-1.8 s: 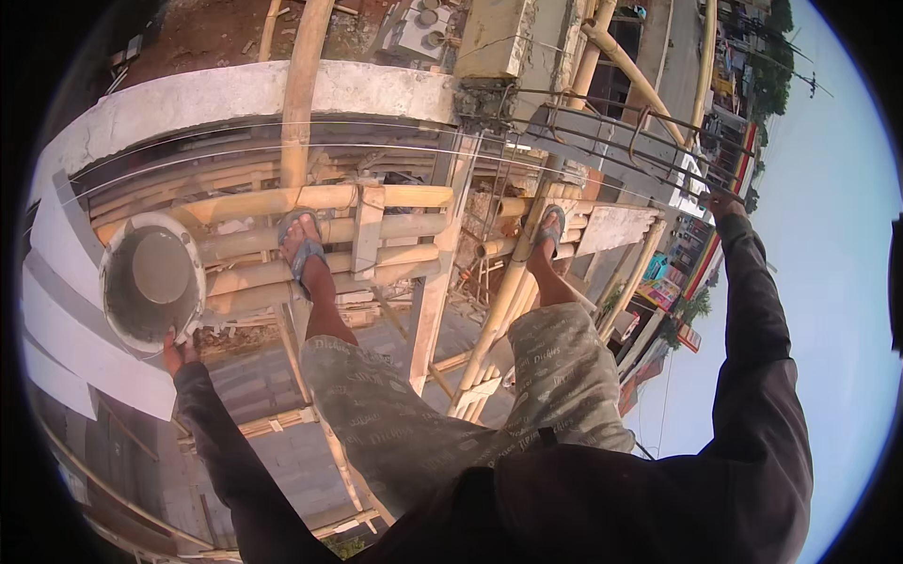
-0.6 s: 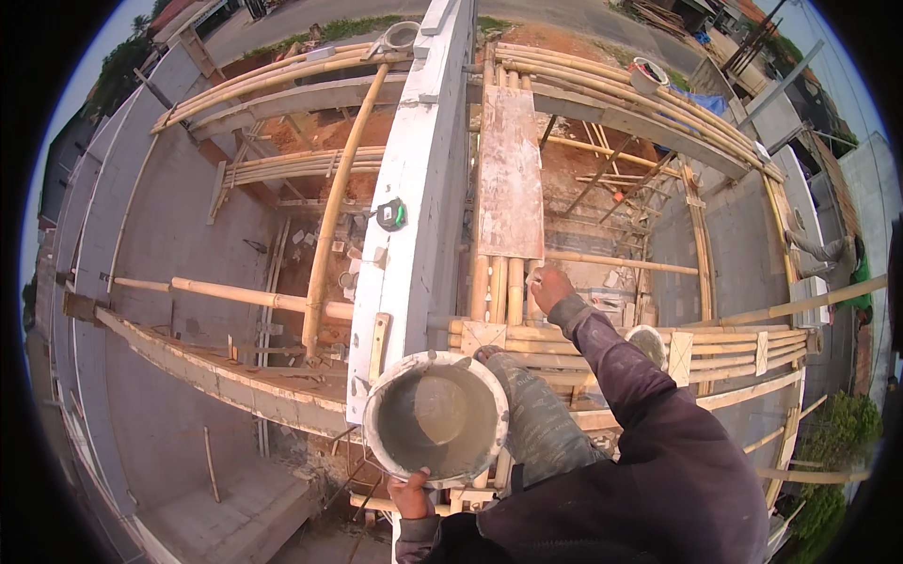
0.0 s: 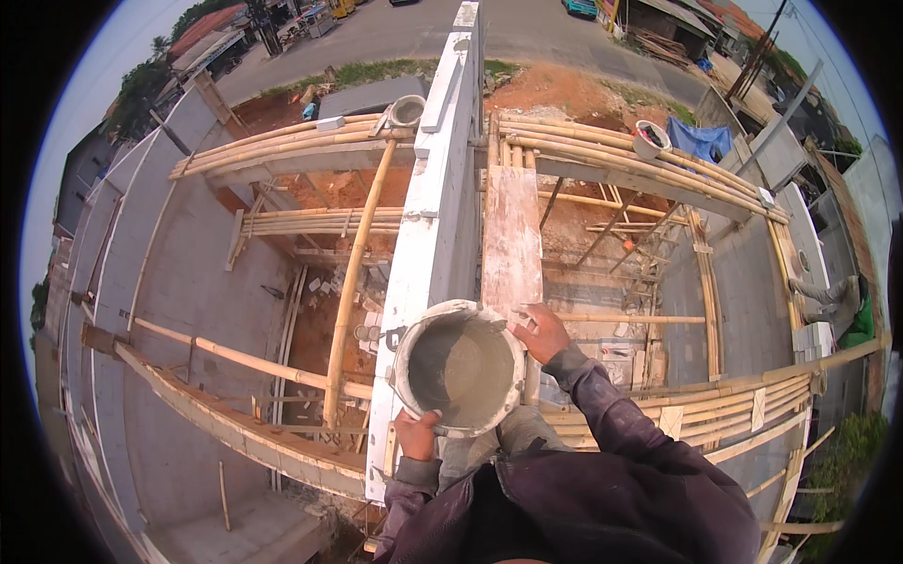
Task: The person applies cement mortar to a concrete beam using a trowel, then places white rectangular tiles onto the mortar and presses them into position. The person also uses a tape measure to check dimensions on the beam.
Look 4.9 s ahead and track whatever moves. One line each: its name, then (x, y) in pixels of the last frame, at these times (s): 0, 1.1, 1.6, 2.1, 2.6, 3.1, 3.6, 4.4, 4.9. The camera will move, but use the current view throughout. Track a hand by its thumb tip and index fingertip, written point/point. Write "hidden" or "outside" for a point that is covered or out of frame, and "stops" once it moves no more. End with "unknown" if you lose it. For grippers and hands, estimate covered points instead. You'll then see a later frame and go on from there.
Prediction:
white mortar bucket: (460, 369) (429, 201) (417, 353) (558, 449) (620, 338) (599, 282) (561, 278) (516, 305) (581, 320)
oval steel trowel: hidden hidden (630, 451) (630, 451) (630, 451) (630, 451) (630, 451) (639, 447) (626, 336)
left hand: (437, 413)/(430, 395) (436, 237)/(421, 233) (456, 360)/(448, 373) (578, 425)/(588, 426) (602, 305)/(614, 312) (572, 275)/(584, 272) (540, 261)/(544, 256) (497, 302)/(500, 289) (546, 318)/(551, 310)
right hand: (513, 327)/(517, 315) (483, 154)/(490, 149) (474, 199)/(477, 195) (394, 274)/(397, 270) (386, 333)/(386, 329) (421, 405)/(413, 408) (530, 444)/(524, 449) (626, 462)/(629, 467) (615, 383)/(619, 383)

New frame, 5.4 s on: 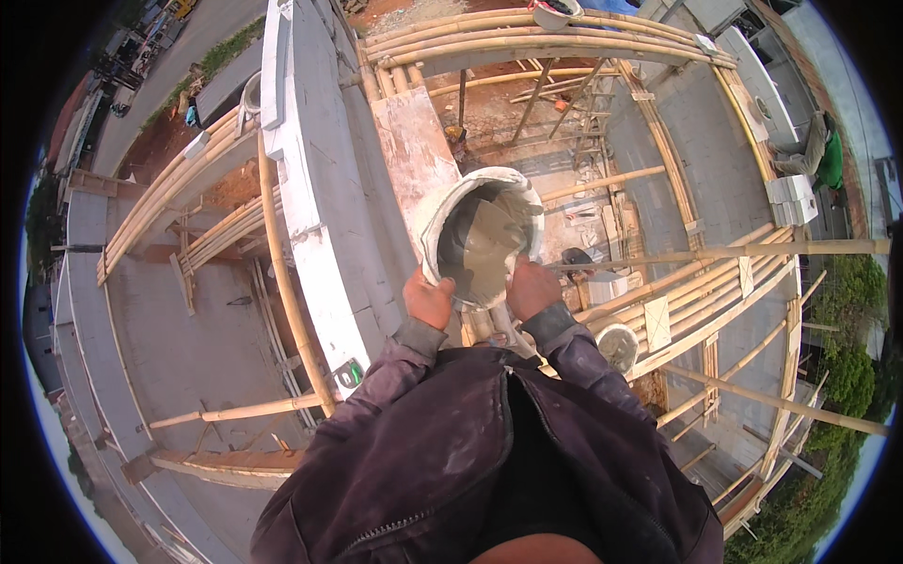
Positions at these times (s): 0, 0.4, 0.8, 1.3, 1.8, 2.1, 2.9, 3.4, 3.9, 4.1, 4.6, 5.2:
white mortar bucket: (480, 237) (407, 190) (339, 191) (312, 212) (332, 297) (371, 353) (378, 386) (328, 345) (315, 327) (321, 330) (376, 404) (415, 427)
oval steel trowel: (497, 243) (421, 216) (341, 169) (300, 182) (266, 183) (277, 181) (305, 244) (311, 314) (314, 313) (305, 302) (305, 252) (336, 327)
left hand: (448, 283)/(444, 264) (397, 242)/(380, 228) (346, 237)/(337, 231) (328, 246)/(317, 244) (356, 326)/(344, 330) (397, 375)/(387, 383) (407, 415)/(395, 418) (356, 374)/(345, 376) (342, 354)/(332, 357) (348, 356)/(337, 358) (402, 430)/(392, 433) (443, 451)/(437, 455)
right hand: (511, 279)/(524, 267) (443, 234)/(451, 234) (389, 191)/(393, 174) (346, 189)/(344, 175) (298, 194)/(307, 194) (289, 202)/(294, 207) (319, 264)/(325, 265) (350, 298)/(342, 285) (352, 303)/(350, 286) (342, 300)/(343, 283) (325, 275)/(328, 278) (360, 345)/(366, 348)

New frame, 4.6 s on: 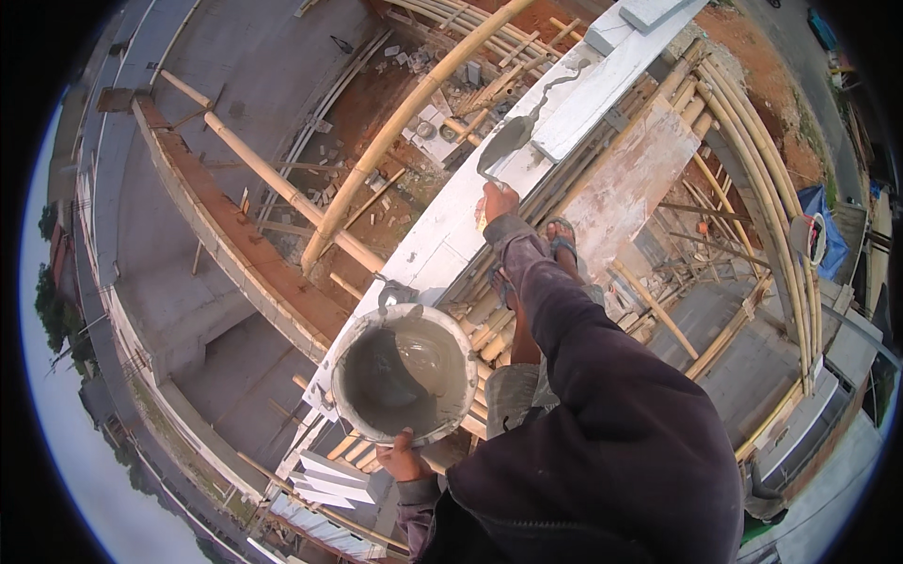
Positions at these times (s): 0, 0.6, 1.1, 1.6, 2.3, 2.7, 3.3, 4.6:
white mortar bucket: (404, 375) (401, 411) (423, 352) (538, 194) (520, 254) (499, 302) (563, 220) (653, 160)
oval steel trowel: (502, 149) (438, 243) (446, 265) (556, 202) (594, 52) (554, 84) (603, 96) (697, 100)
left hand: (409, 431)/(393, 417) (416, 463)/(403, 454) (430, 397)/(415, 381) (518, 274)/(496, 251) (518, 341)/(492, 328) (510, 377)/(486, 366) (521, 296)/(511, 275) (689, 97)/(692, 89)
right hand: (486, 185)/(483, 189) (433, 277)/(434, 284) (506, 299)/(504, 278) (597, 235)/(608, 231) (621, 62)/(621, 61) (595, 97)/(590, 94) (640, 146)/(642, 130) (636, 185)/(636, 188)

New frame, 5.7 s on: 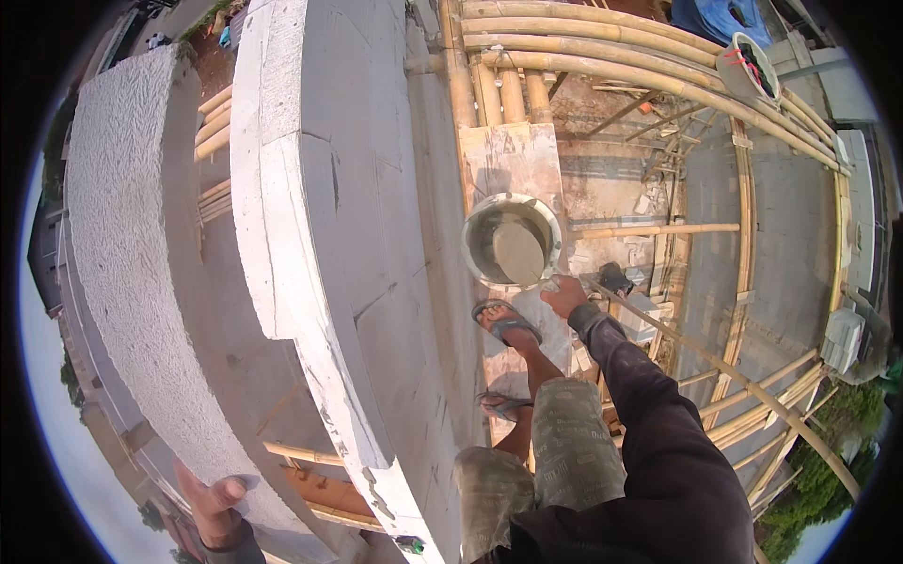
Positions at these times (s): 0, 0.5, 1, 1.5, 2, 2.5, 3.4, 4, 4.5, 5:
white rectangular block: (152, 296) (418, 466) hidden outside (410, 396) (354, 442) (326, 430) (326, 404) (322, 398) (366, 497)
left hand: (220, 469)/(192, 399) (431, 535)/(367, 466) outside/(246, 553) outside/(314, 508) (436, 523)/(376, 451) (438, 522)/(382, 499) (381, 463)/(337, 458) (385, 444)/(331, 435) (382, 438)/(329, 422) (378, 516)/(353, 510)
right hand: (538, 292)/(543, 283) (741, 523)/(789, 477) unknown

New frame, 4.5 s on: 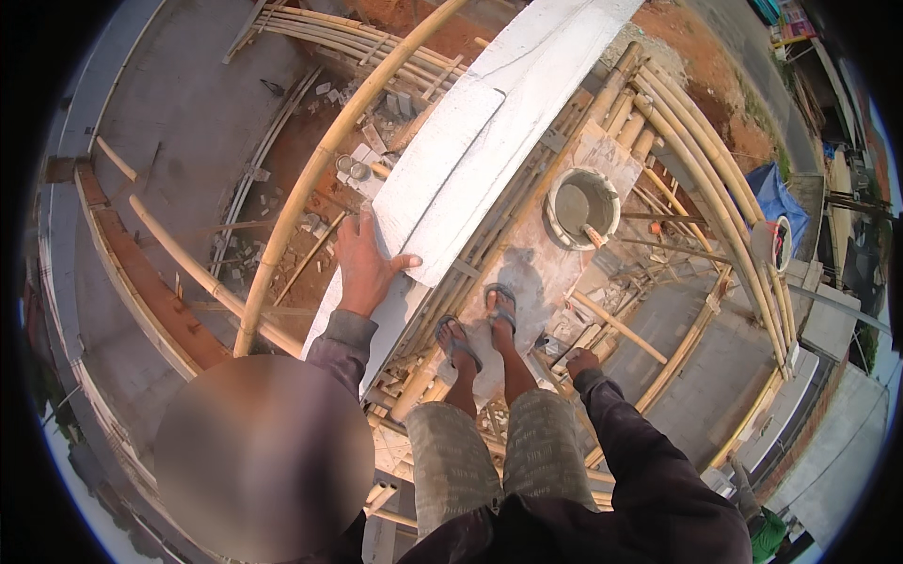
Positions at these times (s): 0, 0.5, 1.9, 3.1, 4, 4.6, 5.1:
white rectangular block: (435, 166) (343, 319) (403, 209) (439, 167) (386, 256) (382, 266) (372, 296)
left hand: (421, 264)/(369, 210) (300, 375)/(269, 350) (380, 295)/(347, 253) (415, 234)/(393, 189) (346, 336)/(330, 304) (333, 356)/(318, 333) (347, 391)/(311, 355)
right hand: (569, 359)/(569, 354) (490, 206)/(468, 176) (453, 191)/(416, 154) (374, 88)/(399, 103) (396, 110)/(411, 113) (393, 130)/(415, 158) (408, 129)/(428, 157)

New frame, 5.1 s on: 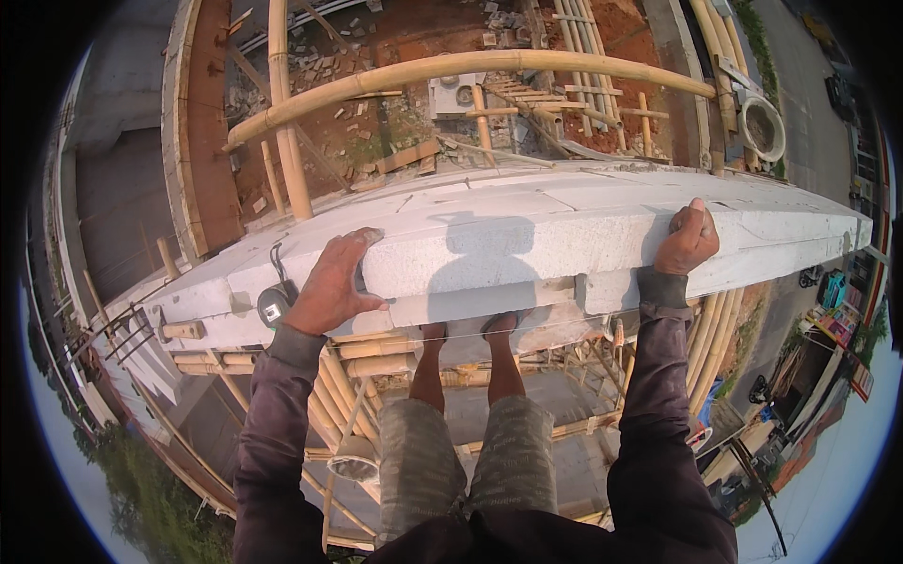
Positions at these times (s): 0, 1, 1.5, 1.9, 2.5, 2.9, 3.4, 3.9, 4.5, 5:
white rectangular block: (508, 251) (544, 244) (565, 237) (633, 226) (661, 216) (666, 218) (668, 220) (674, 219) (580, 228) (510, 234)
left hand: (381, 307)/(376, 239) (567, 277)/(572, 213) (558, 276)/(565, 216) (595, 262)/(592, 209) (587, 257)/(589, 211) (597, 238)/(602, 214) (601, 254)/(608, 215) (616, 234)/(619, 198) (529, 259)/(524, 204) (384, 289)/(389, 225)
right hand: (699, 202)/(682, 229) (691, 196)/(676, 227) (669, 198)/(655, 230) (665, 190)/(655, 215) (675, 200)/(667, 216) (675, 209)/(666, 229) (664, 202)/(659, 214) (670, 207)/(667, 217) (688, 185)/(683, 207) (691, 186)/(686, 207)

